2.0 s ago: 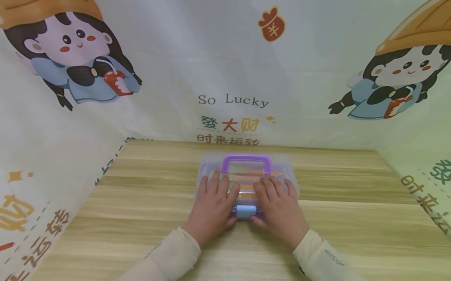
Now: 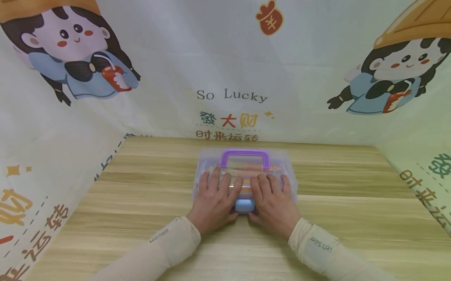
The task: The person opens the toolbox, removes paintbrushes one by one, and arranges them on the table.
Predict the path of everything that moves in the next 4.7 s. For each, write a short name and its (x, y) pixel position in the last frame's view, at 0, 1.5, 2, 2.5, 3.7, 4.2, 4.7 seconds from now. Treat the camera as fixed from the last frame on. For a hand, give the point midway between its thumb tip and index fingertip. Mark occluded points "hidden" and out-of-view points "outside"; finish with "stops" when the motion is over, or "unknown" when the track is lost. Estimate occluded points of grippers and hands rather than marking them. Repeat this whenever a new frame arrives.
left hand: (233, 191) (234, 193) (235, 196) (230, 188) (230, 190) (228, 178) (225, 176)
right hand: (244, 191) (243, 194) (243, 197) (246, 190) (255, 188) (259, 180) (260, 173)

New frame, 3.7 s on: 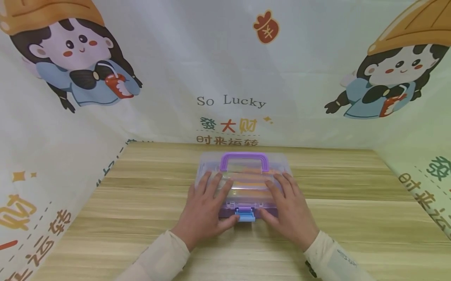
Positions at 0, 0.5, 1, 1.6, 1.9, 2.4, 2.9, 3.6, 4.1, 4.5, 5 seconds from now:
purple toolbox with clear lid: (245, 187) (244, 185) (245, 184) (245, 184) (245, 183) (245, 180) stops
left hand: (230, 193) (228, 182) (225, 180) (224, 181) (221, 182) (224, 184) stops
right hand: (255, 191) (258, 183) (259, 176) (260, 168) (261, 161) (260, 146) (258, 137) (255, 135) (249, 146) (248, 147) (240, 163)

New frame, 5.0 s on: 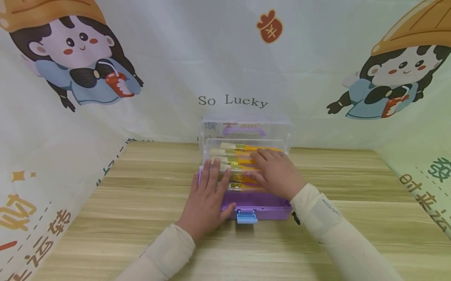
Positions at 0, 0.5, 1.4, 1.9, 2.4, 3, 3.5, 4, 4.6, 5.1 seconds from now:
orange-handled paintbrush: (247, 180) (247, 180) (247, 180) (247, 180) (247, 180) (247, 180) (245, 169) (247, 169) (247, 166) (250, 163)
left hand: (226, 183) (227, 187) (230, 191) (229, 194) (228, 183) (228, 184) unknown
right hand: (241, 163) (242, 151) (240, 143) (239, 143) (243, 146) (238, 165) (236, 168) (237, 168) (239, 166) (244, 163)

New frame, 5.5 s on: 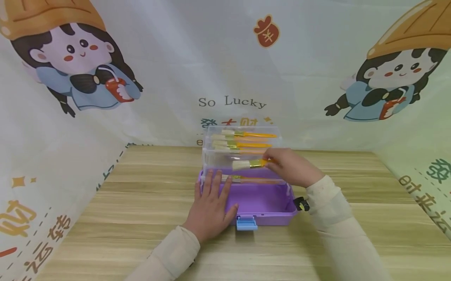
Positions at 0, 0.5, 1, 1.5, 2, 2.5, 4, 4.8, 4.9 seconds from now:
orange-handled paintbrush: (264, 163) (296, 161) (322, 170) (326, 177) (327, 181) stops
orange-handled paintbrush: (250, 180) (250, 180) (250, 180) (250, 180) (250, 180) (250, 180) (249, 178) (250, 171) (251, 169)
right hand: (256, 163) (287, 160) (310, 169) (312, 176) (313, 179) (304, 165) (234, 173) (235, 171) (236, 169)

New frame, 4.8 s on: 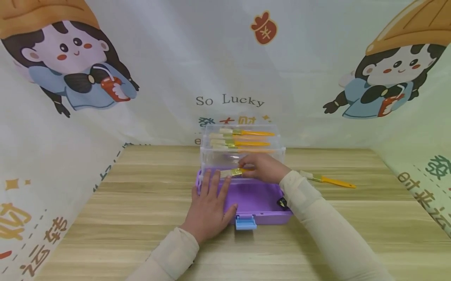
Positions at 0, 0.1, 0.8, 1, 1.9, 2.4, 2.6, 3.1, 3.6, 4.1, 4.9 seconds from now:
orange-handled paintbrush: (249, 170) (250, 168) (261, 157) (267, 156) (329, 177) (329, 186) (328, 188) (326, 191) stops
right hand: (234, 170) (234, 169) (245, 159) (251, 157) (306, 174) (308, 184) (308, 185) (295, 166) (277, 157) (260, 154) (237, 148)

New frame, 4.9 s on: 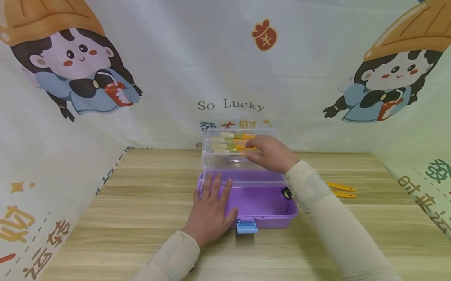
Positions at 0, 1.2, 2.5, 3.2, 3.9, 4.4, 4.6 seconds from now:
orange-handled paintbrush: (243, 153) (243, 151) (244, 150) (250, 146) (287, 155) (321, 179) (327, 189)
right hand: (238, 152) (233, 153) (232, 152) (236, 148) (270, 157) (301, 178) (307, 187)

